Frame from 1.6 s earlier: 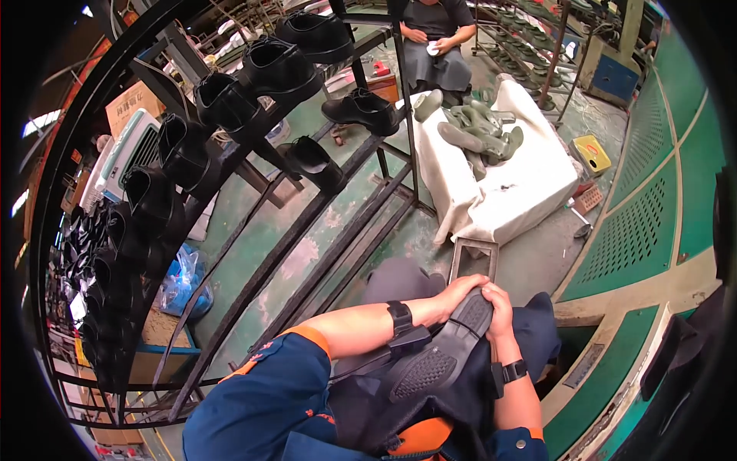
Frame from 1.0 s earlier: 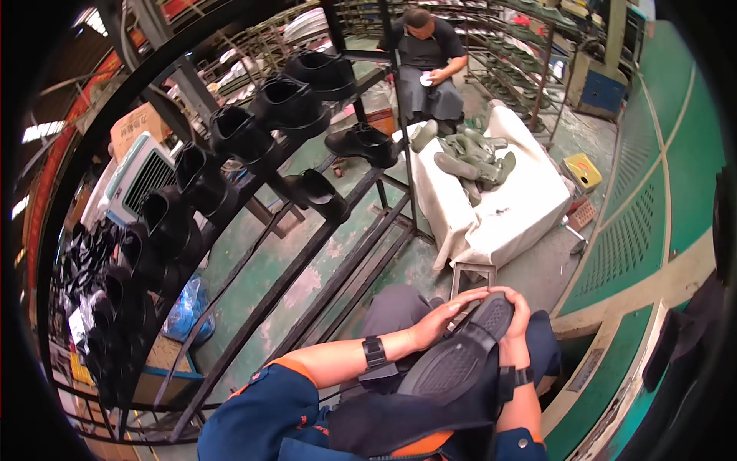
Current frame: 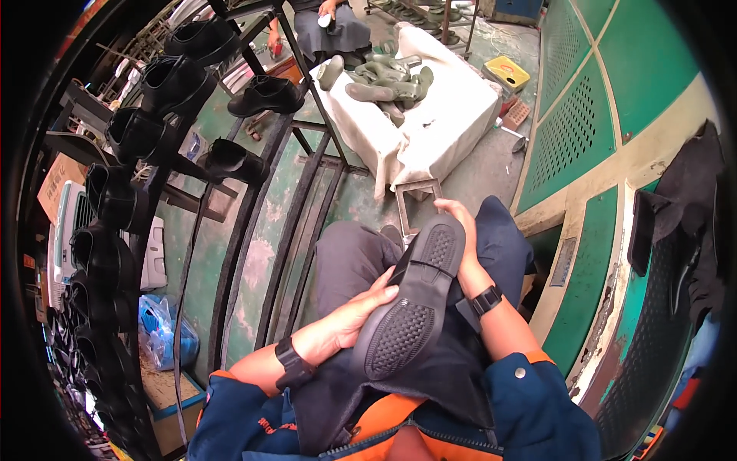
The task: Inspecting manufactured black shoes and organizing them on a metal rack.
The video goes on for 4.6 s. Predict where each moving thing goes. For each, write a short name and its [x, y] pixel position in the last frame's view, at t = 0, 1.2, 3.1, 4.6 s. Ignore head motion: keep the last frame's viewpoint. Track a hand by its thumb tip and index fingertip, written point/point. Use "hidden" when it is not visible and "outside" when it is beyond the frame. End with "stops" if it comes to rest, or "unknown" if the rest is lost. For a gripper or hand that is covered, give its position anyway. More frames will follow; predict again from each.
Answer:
black leather shoe: [412, 297] [323, 262] [199, 239] [199, 239]
left hand: [394, 276]/[397, 262] [306, 304]/[259, 251] [256, 209]/[246, 208] [255, 206]/[244, 206]
right hand: [455, 202]/[437, 203] [354, 227]/[318, 252] [505, 296]/[494, 272] [510, 289]/[501, 267]

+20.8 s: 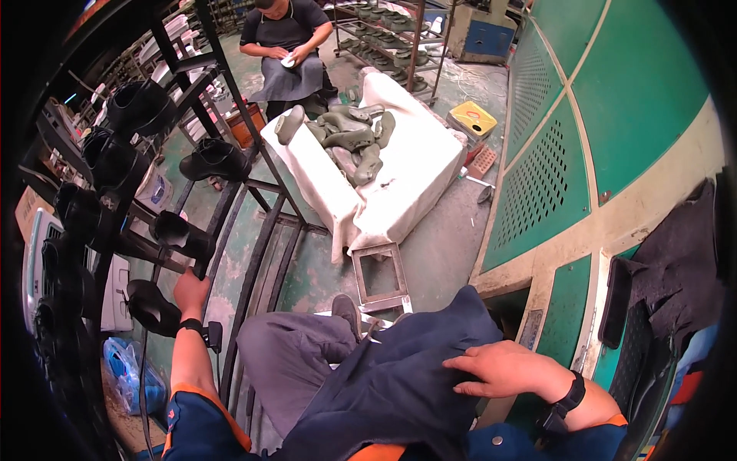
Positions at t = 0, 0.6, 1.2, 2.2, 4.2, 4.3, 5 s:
black leather shoe: hidden hidden hidden [642, 386] [363, 368] [363, 371] [355, 386]
left hand: [203, 278]/[193, 275] [207, 278]/[200, 275] [208, 273]/[201, 270] [283, 327]/[294, 318] [364, 303]/[380, 307] [368, 304]/[384, 313] [360, 319]/[381, 312]
right hand: [459, 389]/[449, 364] [465, 383]/[455, 357] [661, 327]/[656, 294] [663, 361]/[660, 354] [382, 307]/[367, 314] [383, 311]/[367, 316] [380, 330]/[361, 330]

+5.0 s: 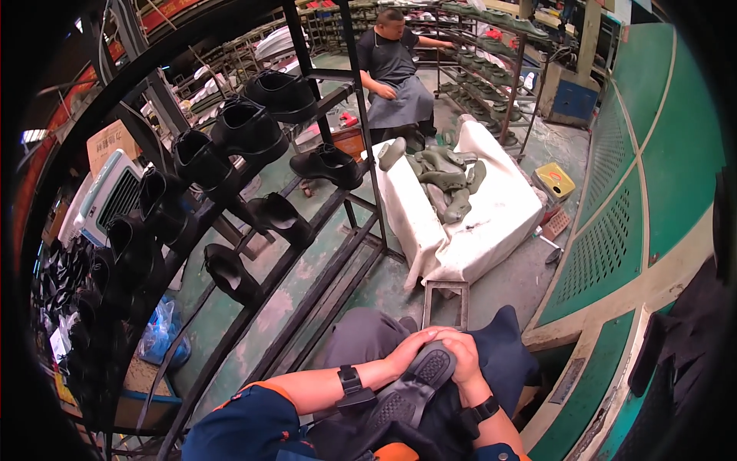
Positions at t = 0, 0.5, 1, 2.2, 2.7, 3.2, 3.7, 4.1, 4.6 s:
black leather shoe: [409, 390] [435, 365] [425, 384] [404, 387] [409, 376] [287, 319] [306, 335] [416, 329] [343, 202]
green shoe last: hidden hidden hidden hidden hidden [431, 343] [458, 201] stops
left hand: [433, 331]/[451, 331] [402, 344]/[444, 339] [393, 362]/[437, 349] [392, 362]/[427, 389] [371, 362]/[421, 369] [254, 347]/[282, 326] [283, 385]/[269, 311] [415, 386]/[417, 348] [358, 246]/[351, 220]
right hand: [450, 342]/[432, 340] [476, 310]/[455, 308] [480, 316]/[461, 309] [455, 314]/[432, 317] [468, 327]/[454, 326] [451, 337]/[422, 341] [402, 306]/[386, 310] [446, 320]/[426, 310] [455, 327]/[436, 325]

